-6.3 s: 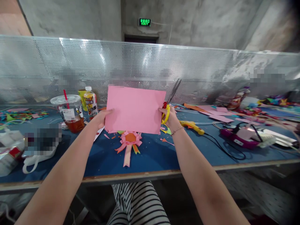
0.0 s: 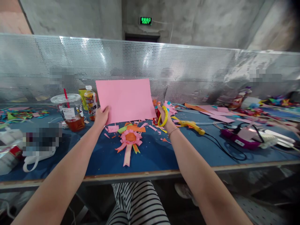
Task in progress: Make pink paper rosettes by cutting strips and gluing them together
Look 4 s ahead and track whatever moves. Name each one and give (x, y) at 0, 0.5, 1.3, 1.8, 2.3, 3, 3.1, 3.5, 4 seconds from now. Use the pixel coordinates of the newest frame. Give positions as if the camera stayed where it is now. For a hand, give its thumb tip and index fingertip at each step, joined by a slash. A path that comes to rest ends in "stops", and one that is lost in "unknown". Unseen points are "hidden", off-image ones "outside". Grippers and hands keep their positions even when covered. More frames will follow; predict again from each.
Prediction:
large pink paper sheet: (126, 100) (135, 97) (135, 97) (123, 91) (119, 83) (121, 83) stops
yellow and red handled scissors: (164, 108) (167, 105) (167, 105) (159, 108) (153, 111) stops
left hand: (109, 106)/(107, 104) (118, 112)/(118, 110) (120, 114)/(121, 115) (113, 109)/(113, 109) (110, 107)/(110, 106) stops
right hand: (156, 106)/(157, 112) (158, 110)/(161, 109) (158, 110)/(162, 110) (152, 110)/(156, 112) (147, 113)/(152, 116) (148, 109)/(150, 114) stops

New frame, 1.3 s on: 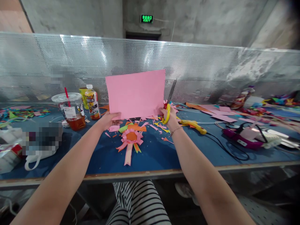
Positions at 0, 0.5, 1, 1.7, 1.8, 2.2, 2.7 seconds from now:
large pink paper sheet: (136, 96) (124, 90) (120, 82) (122, 82) stops
yellow and red handled scissors: (168, 104) (160, 107) (154, 111) stops
left hand: (121, 113)/(122, 114) (114, 108)/(114, 108) (111, 106)/(111, 105) stops
right hand: (159, 109)/(163, 109) (153, 110)/(158, 112) (148, 112)/(153, 116) (149, 108)/(151, 113) stops

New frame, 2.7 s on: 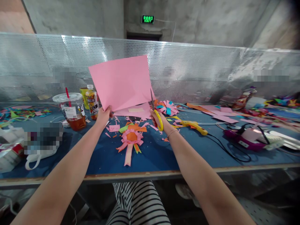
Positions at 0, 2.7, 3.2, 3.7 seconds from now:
large pink paper sheet: (123, 83) (129, 89) (130, 91) (130, 91)

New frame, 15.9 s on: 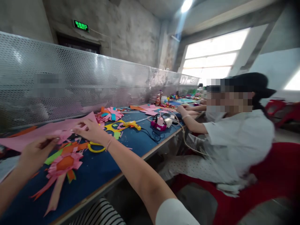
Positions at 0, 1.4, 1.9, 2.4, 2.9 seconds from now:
yellow and red handled scissors: (88, 144) (90, 141) (92, 131) (96, 123) (104, 119)
pink paper strip: (63, 135) (57, 151) (64, 145) (71, 140) (78, 135)
right hand: (72, 134)/(76, 128) (90, 147)/(97, 136) (89, 137)/(97, 129) (85, 128)/(93, 126) (95, 124)/(101, 120)

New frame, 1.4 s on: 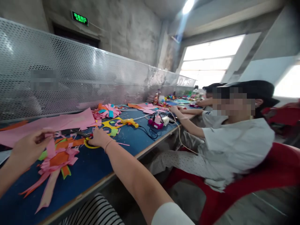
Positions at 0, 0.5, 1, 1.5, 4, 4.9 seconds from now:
yellow and red handled scissors: (86, 136) (89, 126) (93, 118) (102, 114) (88, 126) hidden
pink paper strip: (51, 145) (59, 139) (67, 134) (74, 129) (23, 116) (56, 119)
right hand: (87, 142)/(94, 132) (86, 132)/(94, 125) (82, 122)/(90, 121) (92, 119)/(99, 115) (82, 130)/(87, 128) unknown

